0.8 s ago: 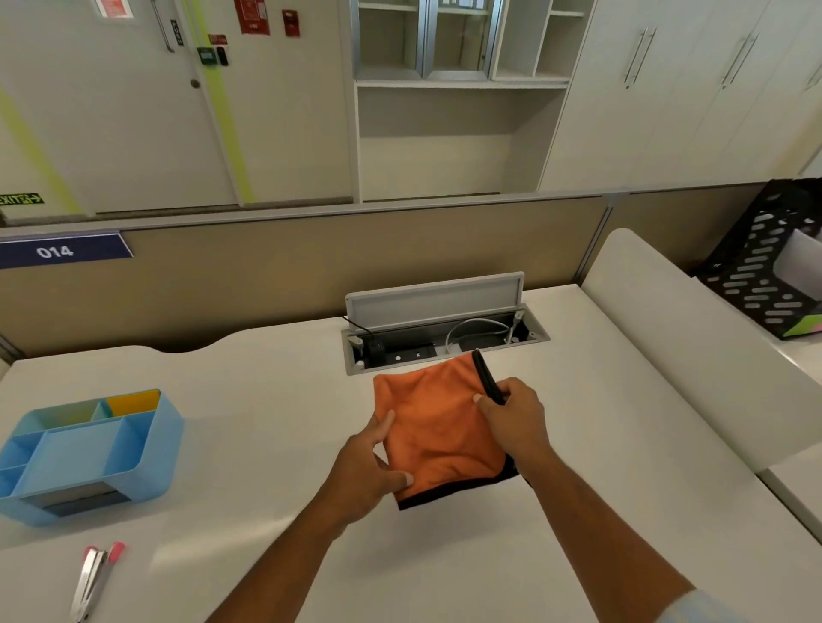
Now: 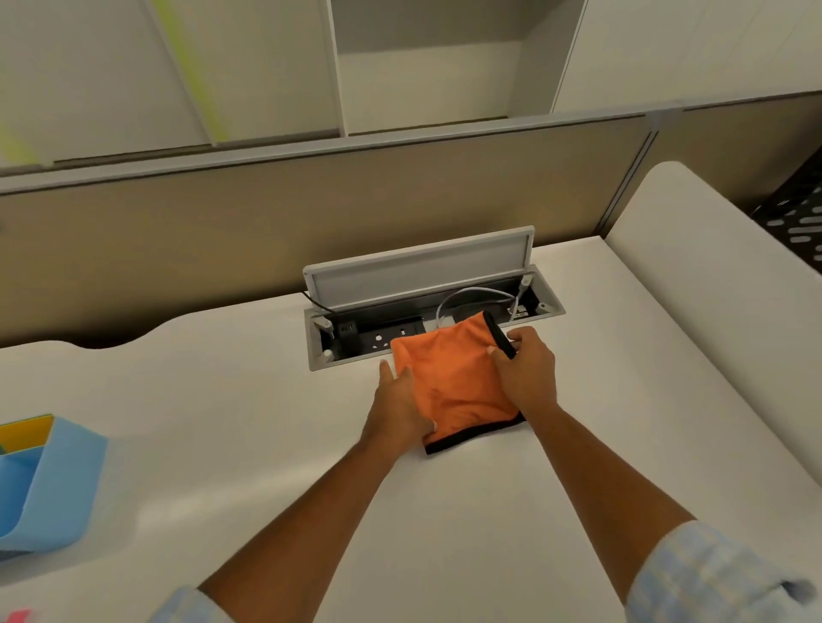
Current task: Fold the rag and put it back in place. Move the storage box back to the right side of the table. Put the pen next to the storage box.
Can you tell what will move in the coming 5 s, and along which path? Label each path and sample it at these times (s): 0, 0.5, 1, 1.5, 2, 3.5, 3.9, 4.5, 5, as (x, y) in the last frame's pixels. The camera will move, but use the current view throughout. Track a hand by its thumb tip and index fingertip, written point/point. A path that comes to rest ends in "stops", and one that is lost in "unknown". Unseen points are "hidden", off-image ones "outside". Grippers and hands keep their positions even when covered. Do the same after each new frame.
orange rag with black trim: (456, 380) (458, 385) (485, 377) stops
blue compartment storage box: (36, 482) (36, 482) (36, 482) (36, 482) (36, 482) (232, 376) (228, 373) (193, 391) (193, 391)
pens with pink caps: (15, 618) (15, 618) (15, 618) (15, 618) (15, 618) (15, 618) (15, 618) (15, 618) outside
left hand: (443, 427)/(404, 359) (452, 431)/(430, 383) (373, 423)/(359, 380) (56, 470)/(47, 433) outside (157, 398)/(164, 403) (154, 389)/(158, 410) (16, 585)/outside outside
right hand: (491, 351)/(507, 341) (448, 406)/(463, 377) (388, 409)/(411, 365) (119, 472)/(163, 416) outside/(38, 489) (272, 365)/(281, 357) (292, 362)/(304, 356) (214, 537)/(242, 471) (197, 580)/(224, 523)

